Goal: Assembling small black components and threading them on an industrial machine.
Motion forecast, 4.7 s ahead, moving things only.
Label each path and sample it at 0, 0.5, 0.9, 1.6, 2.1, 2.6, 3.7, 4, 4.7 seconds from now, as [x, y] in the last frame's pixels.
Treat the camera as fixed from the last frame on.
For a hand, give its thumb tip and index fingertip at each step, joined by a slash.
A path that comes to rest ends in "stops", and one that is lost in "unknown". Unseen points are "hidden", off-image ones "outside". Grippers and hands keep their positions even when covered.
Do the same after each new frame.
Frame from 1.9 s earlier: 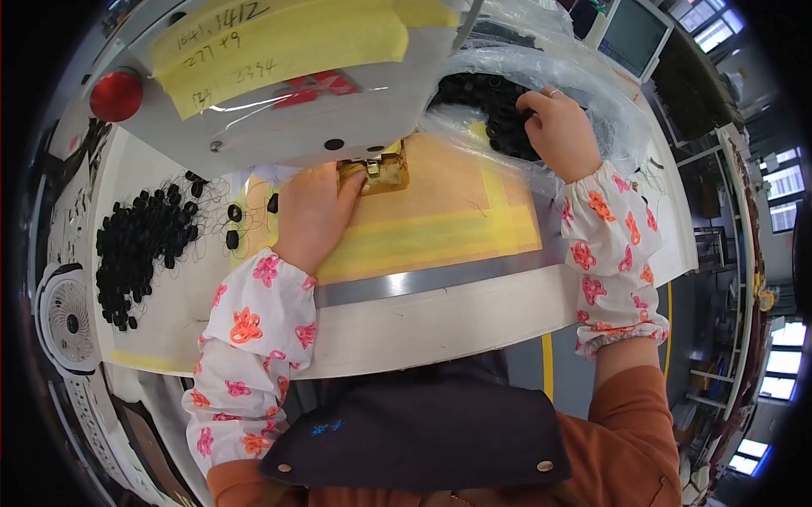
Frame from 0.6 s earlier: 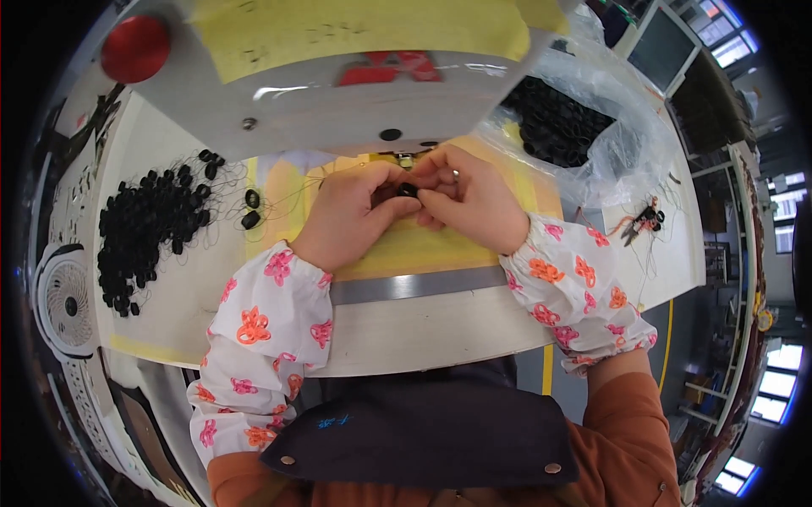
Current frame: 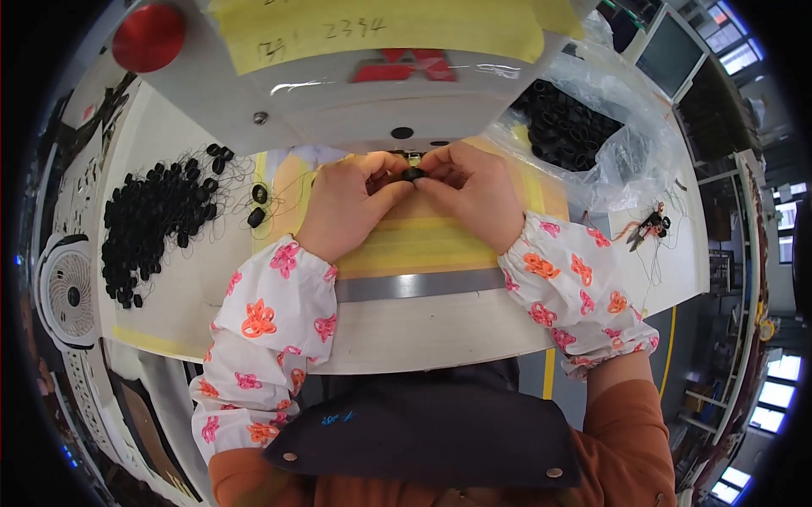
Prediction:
small black fabric loop: [414, 174] [411, 157] [412, 159] [413, 156] [406, 160] [405, 150] [412, 245] [413, 181] [412, 161]
left hand: [404, 186]/[401, 175] [407, 165]/[394, 162] [403, 165]/[394, 161] [405, 162]/[388, 157] [397, 167]/[384, 163] [392, 159]/[377, 157] [411, 203]/[406, 205] [406, 194]/[408, 175] [404, 167]/[391, 171]
right hand: [424, 183]/[429, 168] [430, 162]/[434, 156] [431, 161]/[435, 159] [430, 157]/[438, 153] [424, 164]/[440, 162] [422, 154]/[436, 150] [417, 251]/[413, 241] [418, 184]/[421, 172] [428, 164]/[432, 164]

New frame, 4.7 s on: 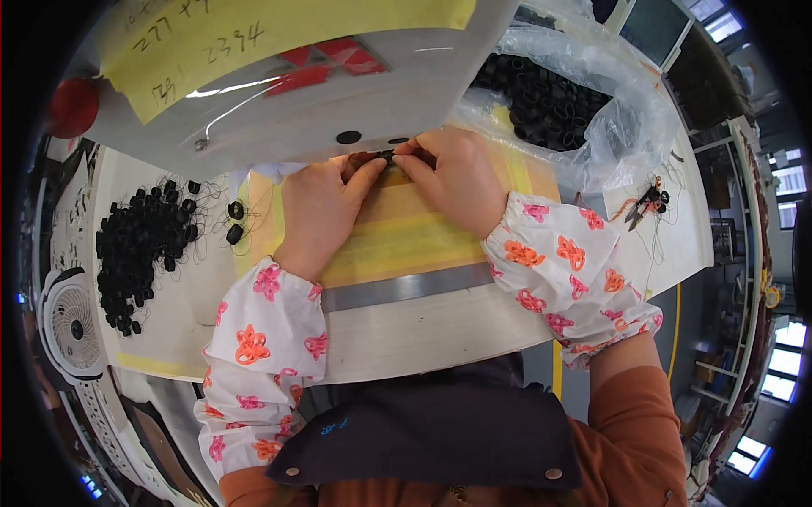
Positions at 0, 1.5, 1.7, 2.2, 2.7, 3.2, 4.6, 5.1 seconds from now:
small black fabric loop: [387, 156] [393, 153] [391, 155] [391, 151] [386, 224] [385, 239] [277, 212] [277, 212]
small black fabric loop: hidden hidden hidden hidden hidden hidden [469, 122] [392, 166]
left hand: [380, 163]/[367, 169] [377, 158]/[367, 161] [376, 160]/[355, 167] [374, 157]/[362, 159] [382, 243]/[376, 241] [371, 244]/[368, 233] [371, 167]/[358, 160] [388, 187]/[388, 158]
right hand: [405, 158]/[409, 156] [409, 153]/[416, 148] [402, 153]/[411, 150] [403, 148]/[412, 144] [396, 203]/[400, 188] [400, 215]/[397, 201] [481, 132]/[466, 113] [399, 173]/[399, 154]

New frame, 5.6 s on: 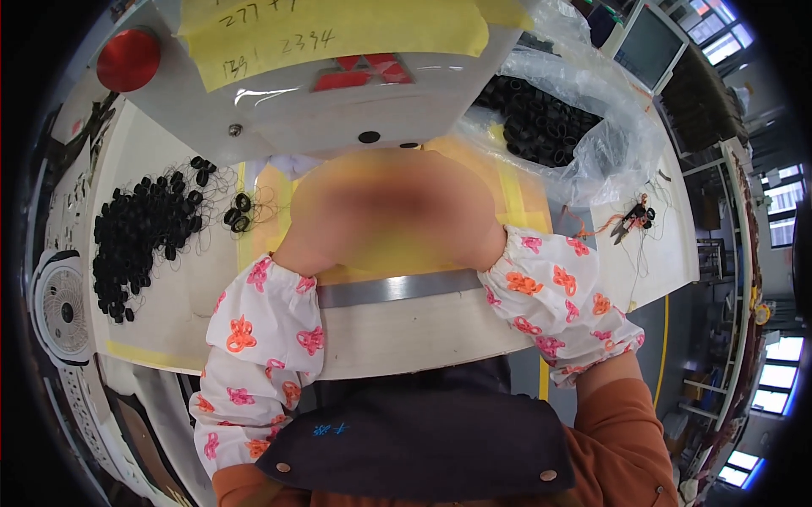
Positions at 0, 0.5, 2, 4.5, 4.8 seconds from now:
small black fabric loop: [393, 185] [391, 196] [400, 189] [390, 154] [394, 160]
left hand: [390, 201]/[391, 188] [390, 209]/[393, 177] [395, 195]/[389, 184] [377, 161]/[362, 162] [380, 168]/[369, 167]
right hand: [404, 208]/[401, 193] [406, 200]/[409, 190] [404, 198]/[405, 181] [403, 157]/[413, 154] [409, 160]/[422, 158]

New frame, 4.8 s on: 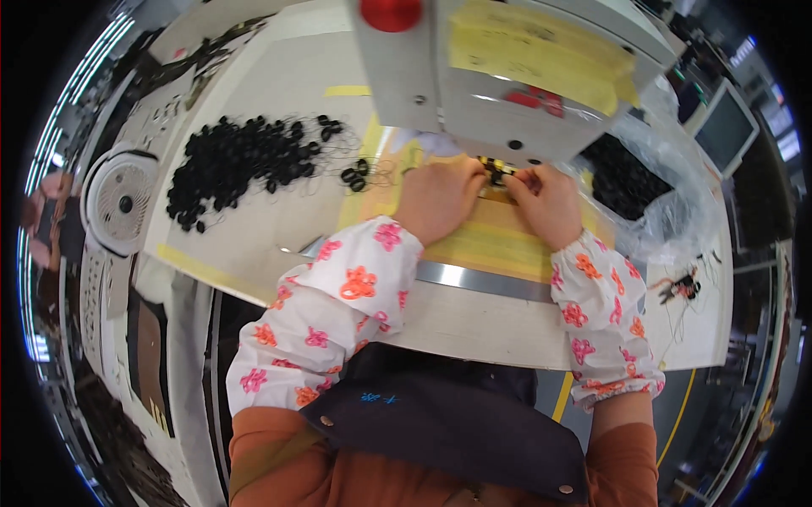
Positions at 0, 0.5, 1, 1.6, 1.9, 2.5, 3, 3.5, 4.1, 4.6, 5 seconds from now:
small black fabric loop: [496, 176] [513, 208] [498, 198] [486, 182] [489, 180] [490, 181] [485, 178] [491, 175] [446, 188] [422, 180] [400, 174]
left hand: [484, 179]/[473, 176] [489, 201]/[497, 193] [482, 200]/[482, 191] [481, 187]/[474, 183] [482, 181]/[471, 179] [486, 180]/[471, 179] [483, 175]/[464, 179] [484, 176]/[470, 177] [434, 191]/[409, 202] [453, 187]/[459, 167] [472, 177]/[460, 176]
right hand: [508, 180]/[519, 181] [504, 214]/[510, 208] [502, 200]/[510, 199] [501, 190]/[508, 186] [509, 184]/[514, 185] [510, 184]/[516, 183] [502, 181]/[509, 180] [507, 180]/[516, 181] [544, 177]/[550, 174] [619, 180]/[620, 177] [537, 186]/[539, 178]

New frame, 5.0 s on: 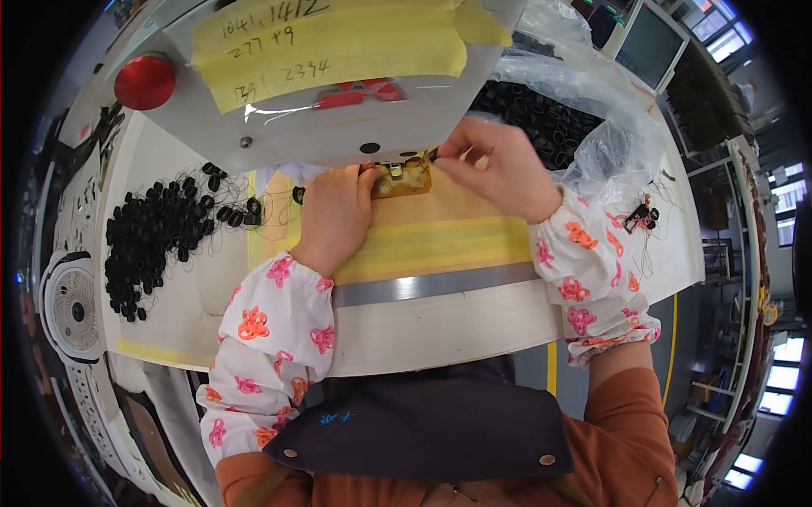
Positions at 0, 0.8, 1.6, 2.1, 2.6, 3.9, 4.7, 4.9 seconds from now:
small black fabric loop: [434, 155] [411, 179] [402, 207] [385, 207] [396, 189] [398, 165] stops
left hand: [374, 174]/[363, 175] [381, 176]/[369, 175] [394, 210]/[397, 200] [398, 217]/[390, 209] [391, 201]/[384, 194] [385, 168]/[374, 168] [385, 170]/[368, 171] [380, 172]/[365, 172]
right hand: [445, 164]/[447, 154] [420, 193]/[421, 184] [413, 218]/[422, 205] [411, 226]/[401, 215] [410, 197]/[417, 184] [414, 165]/[416, 158] [411, 164]/[418, 157] [413, 168]/[419, 166]

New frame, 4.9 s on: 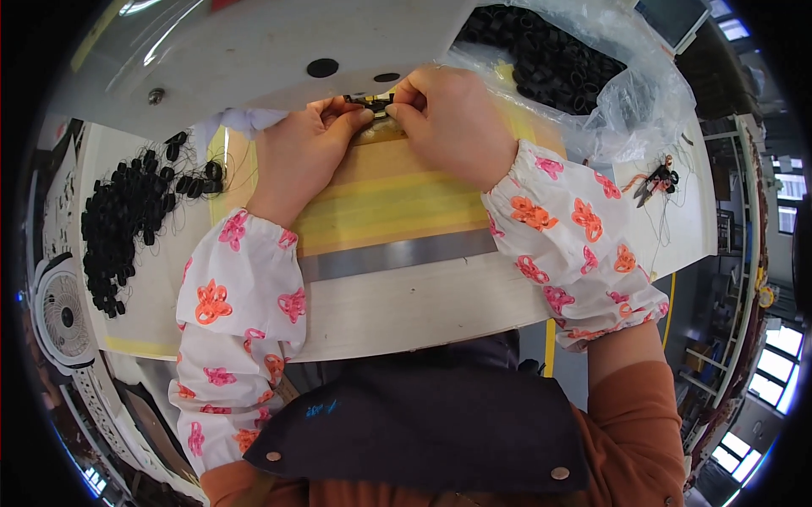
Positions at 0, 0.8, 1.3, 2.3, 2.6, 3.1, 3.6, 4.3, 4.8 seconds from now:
small black fabric loop: [378, 104] [382, 105] [388, 246] [379, 111] [382, 111] [383, 112] [382, 112] [372, 111] [375, 103]
left hand: [361, 114]/[345, 116] [368, 151]/[370, 138] [384, 149]/[396, 139] [369, 122]/[362, 122] [372, 115]/[363, 113] [381, 112]/[344, 133] [375, 111]/[354, 118] [354, 119]/[343, 126] [361, 109]/[342, 121]
right hand: [400, 108]/[408, 105] [386, 114]/[407, 107] [379, 256]/[373, 237] [398, 113]/[405, 110] [404, 110]/[412, 108] [404, 113]/[410, 108] [404, 110]/[410, 105] [395, 110]/[405, 107] [393, 103]/[403, 99]

